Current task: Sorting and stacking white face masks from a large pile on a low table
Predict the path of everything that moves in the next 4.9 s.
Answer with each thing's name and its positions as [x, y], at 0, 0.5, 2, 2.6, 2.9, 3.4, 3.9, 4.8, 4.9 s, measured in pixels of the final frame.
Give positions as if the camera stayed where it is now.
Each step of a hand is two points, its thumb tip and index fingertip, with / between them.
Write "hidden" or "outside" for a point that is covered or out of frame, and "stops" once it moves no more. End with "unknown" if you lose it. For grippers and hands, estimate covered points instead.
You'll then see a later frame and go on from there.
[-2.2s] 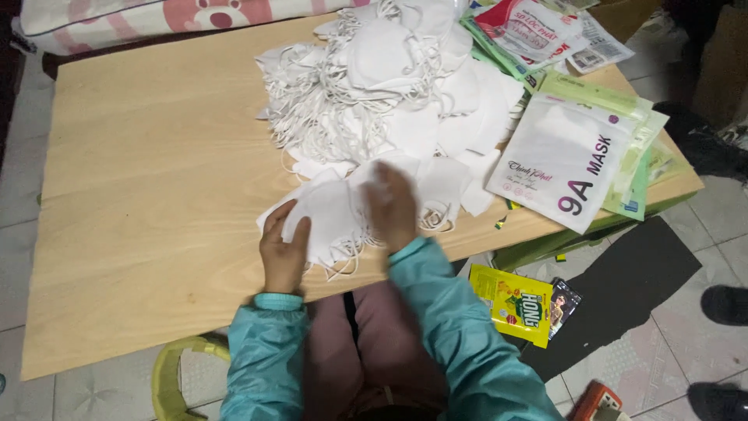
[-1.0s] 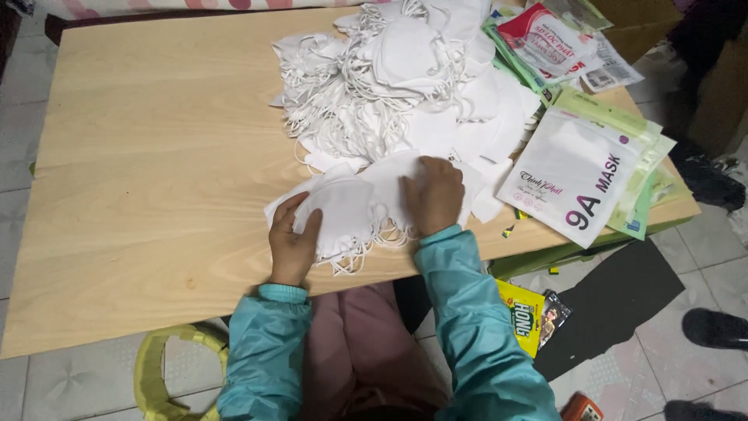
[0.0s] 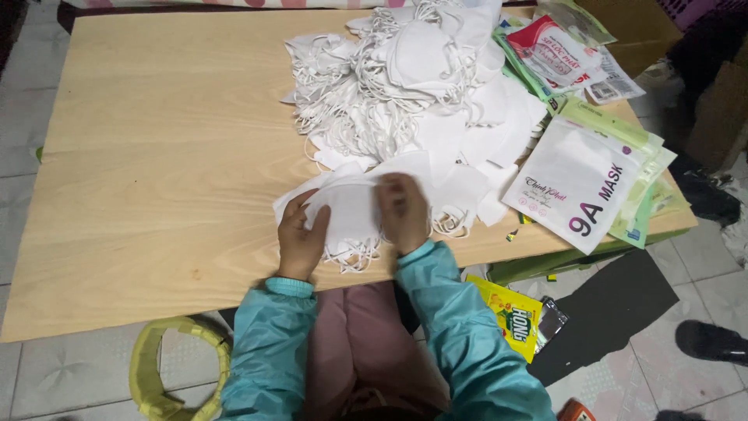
stack of white face masks: [344, 220] [348, 215] [347, 215] [346, 224] [347, 217] [347, 215] [346, 218] [335, 198] [339, 194]
white face mask: hidden [403, 183] [408, 178] [359, 191] hidden hidden hidden hidden hidden
white face mask: hidden hidden hidden hidden [411, 188] [399, 183] [349, 196] hidden hidden
left hand: [328, 207]/[329, 202] [328, 207]/[329, 204] [327, 206]/[326, 203] [313, 203]/[324, 210] [325, 207]/[323, 206] [325, 208]/[325, 206] [322, 206]/[313, 198] [312, 205]/[302, 201] [319, 202]/[316, 200]
right hand: [379, 188]/[382, 178] [408, 194]/[426, 183] [418, 172]/[449, 148] [396, 174]/[399, 174] [406, 173]/[421, 158] [427, 169]/[429, 167] [379, 179]/[383, 187] [367, 202]/[388, 170] [365, 206]/[391, 164]

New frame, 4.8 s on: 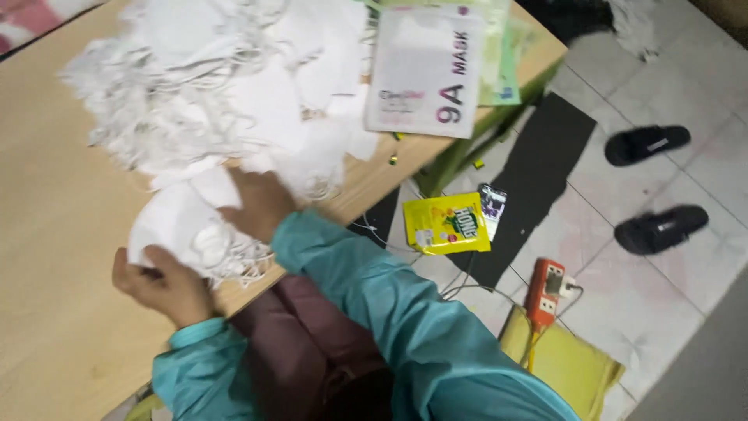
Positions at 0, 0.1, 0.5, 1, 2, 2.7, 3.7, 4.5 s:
stack of white face masks: [181, 228] [182, 222] [199, 190] [192, 222] [206, 241] [208, 248] [214, 249] [214, 253]
small bunch of white face masks: hidden hidden [280, 133] [324, 124] [218, 171] stops
white face mask: hidden hidden hidden hidden [272, 162] [258, 167] hidden hidden
white face mask: hidden hidden hidden hidden hidden hidden [268, 173] [215, 236]
left hand: [152, 251]/[143, 251] [155, 245]/[156, 243] [183, 205]/[176, 196] [187, 256]/[138, 250] [209, 259]/[106, 260] [203, 261]/[204, 248] [203, 264]/[189, 247] [182, 268]/[191, 257]
right hand: [224, 212]/[232, 167] [225, 216]/[231, 160] [251, 171]/[257, 111] [271, 158]/[271, 144] [287, 175]/[301, 147] [301, 165]/[303, 158] [293, 167]/[295, 145] [245, 213]/[251, 185]

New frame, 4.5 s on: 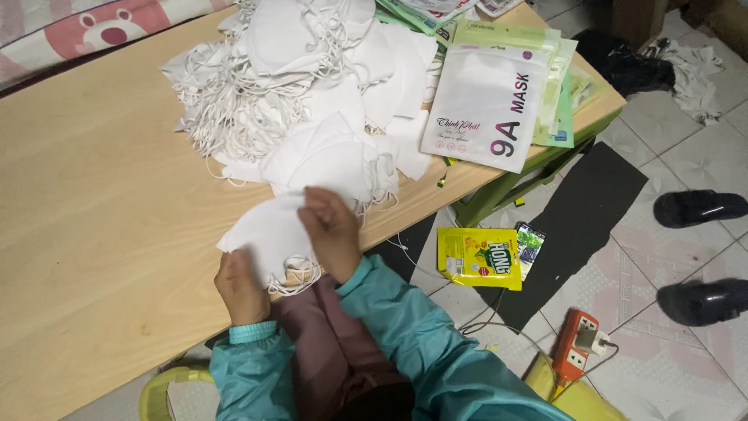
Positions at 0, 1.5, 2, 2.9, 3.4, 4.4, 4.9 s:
white face mask: hidden [322, 172] [324, 171] [283, 191] [274, 237] hidden hidden
left hand: [239, 252]/[247, 244] [255, 247]/[205, 232] [260, 250]/[252, 238] [233, 248]/[251, 238] [256, 249]/[247, 243] [255, 236]/[254, 238] [252, 239]/[251, 241]
right hand: [300, 211]/[309, 188] [332, 160]/[340, 128] [336, 164]/[347, 136] [313, 179]/[316, 169] [339, 182]/[351, 149] [297, 197]/[296, 184] [344, 175]/[345, 159]

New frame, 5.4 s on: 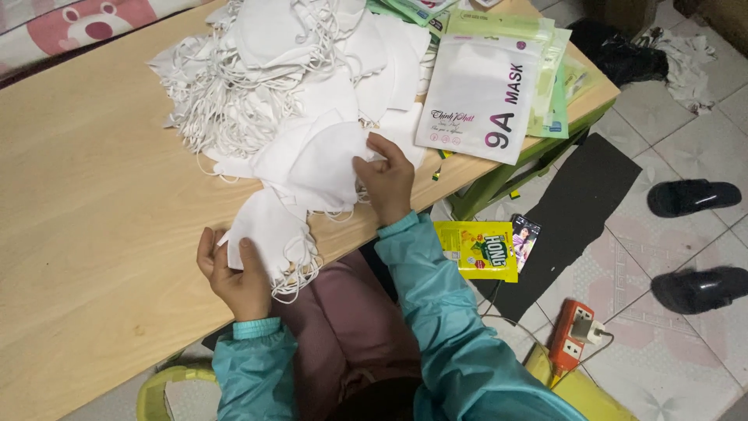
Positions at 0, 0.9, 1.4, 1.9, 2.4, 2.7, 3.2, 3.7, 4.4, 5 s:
white face mask: [327, 166] [269, 225] hidden hidden hidden hidden hidden hidden hidden hidden
white face mask: hidden [321, 167] [327, 160] [310, 158] [266, 218] hidden hidden hidden hidden hidden
left hand: [247, 241]/[242, 240] [245, 242]/[245, 234] [244, 242]/[244, 236] [243, 243]/[242, 237] [243, 244]/[242, 228] [231, 244]/[222, 231] [227, 246]/[225, 231] [244, 241]/[232, 228] [254, 241]/[215, 224] [277, 246]/[284, 231]
right hand: [357, 162]/[372, 135] [324, 166]/[330, 143] [339, 163]/[358, 130] [328, 152]/[340, 132] [280, 223]/[283, 205] [316, 192]/[324, 172] [303, 217]/[318, 172] [317, 192]/[321, 163] [316, 173]/[327, 140] [344, 145]/[346, 139]

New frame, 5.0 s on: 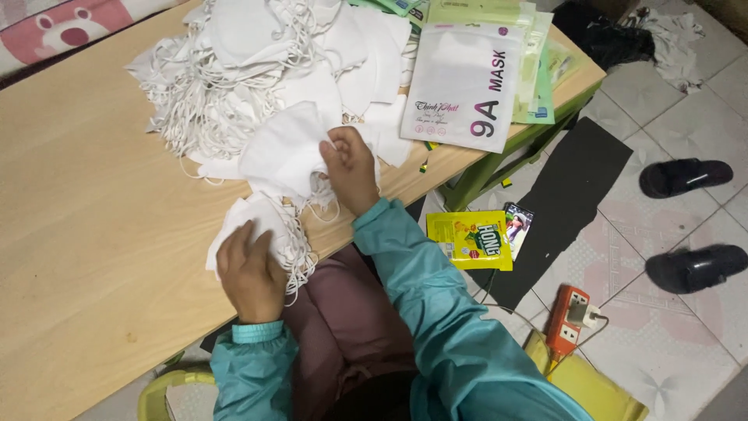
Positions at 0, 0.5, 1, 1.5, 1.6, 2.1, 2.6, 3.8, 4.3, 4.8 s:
stack of white face masks: [255, 232] [251, 241] [254, 240] [256, 240] [256, 241] [254, 239] [256, 241] [261, 231] [207, 246] [244, 232]
white face mask: [286, 152] [273, 209] [273, 214] [274, 224] [279, 222] [310, 201] [290, 220] [266, 223] hidden hidden
small bunch of white face masks: hidden hidden hidden hidden hidden hidden hidden hidden [263, 220] [289, 163]
left hand: [265, 249]/[271, 233] [243, 238]/[241, 228] [249, 240]/[247, 227] [251, 242]/[249, 229] [248, 241]/[250, 232] [255, 242]/[238, 223] [255, 240]/[266, 236] [231, 235]/[226, 229] [195, 265]/[193, 248] [227, 255]/[180, 241]
right hand: [327, 142]/[330, 136] [301, 198]/[307, 181] [296, 201]/[301, 172] [299, 199]/[304, 192] [310, 194]/[314, 188] [350, 175]/[351, 162] [324, 193]/[321, 182] [294, 206]/[292, 192] [272, 242]/[288, 184] [298, 180]/[315, 135]

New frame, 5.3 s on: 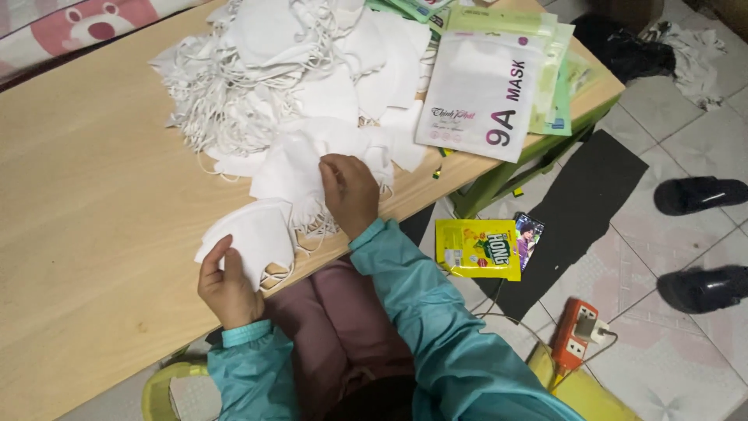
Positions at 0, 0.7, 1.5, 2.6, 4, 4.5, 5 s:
stack of white face masks: [251, 237] [241, 240] [245, 242] [249, 241] [251, 247] [246, 252] [251, 241]
white face mask: [297, 166] [289, 145] [246, 235] hidden hidden hidden hidden
white face mask: hidden hidden hidden hidden [290, 183] [249, 209] [251, 231]
left hand: [230, 250]/[222, 240] [218, 254]/[213, 245] [231, 256]/[181, 247] [233, 255]/[213, 251] [237, 251]/[223, 246] [198, 260]/[210, 244] [231, 252]/[220, 247]
right hand: [321, 166]/[322, 160] [321, 157]/[325, 155] [312, 190]/[315, 165] [311, 189]/[315, 170] [311, 188]/[313, 184] [281, 206]/[289, 200] [310, 176]/[321, 145]

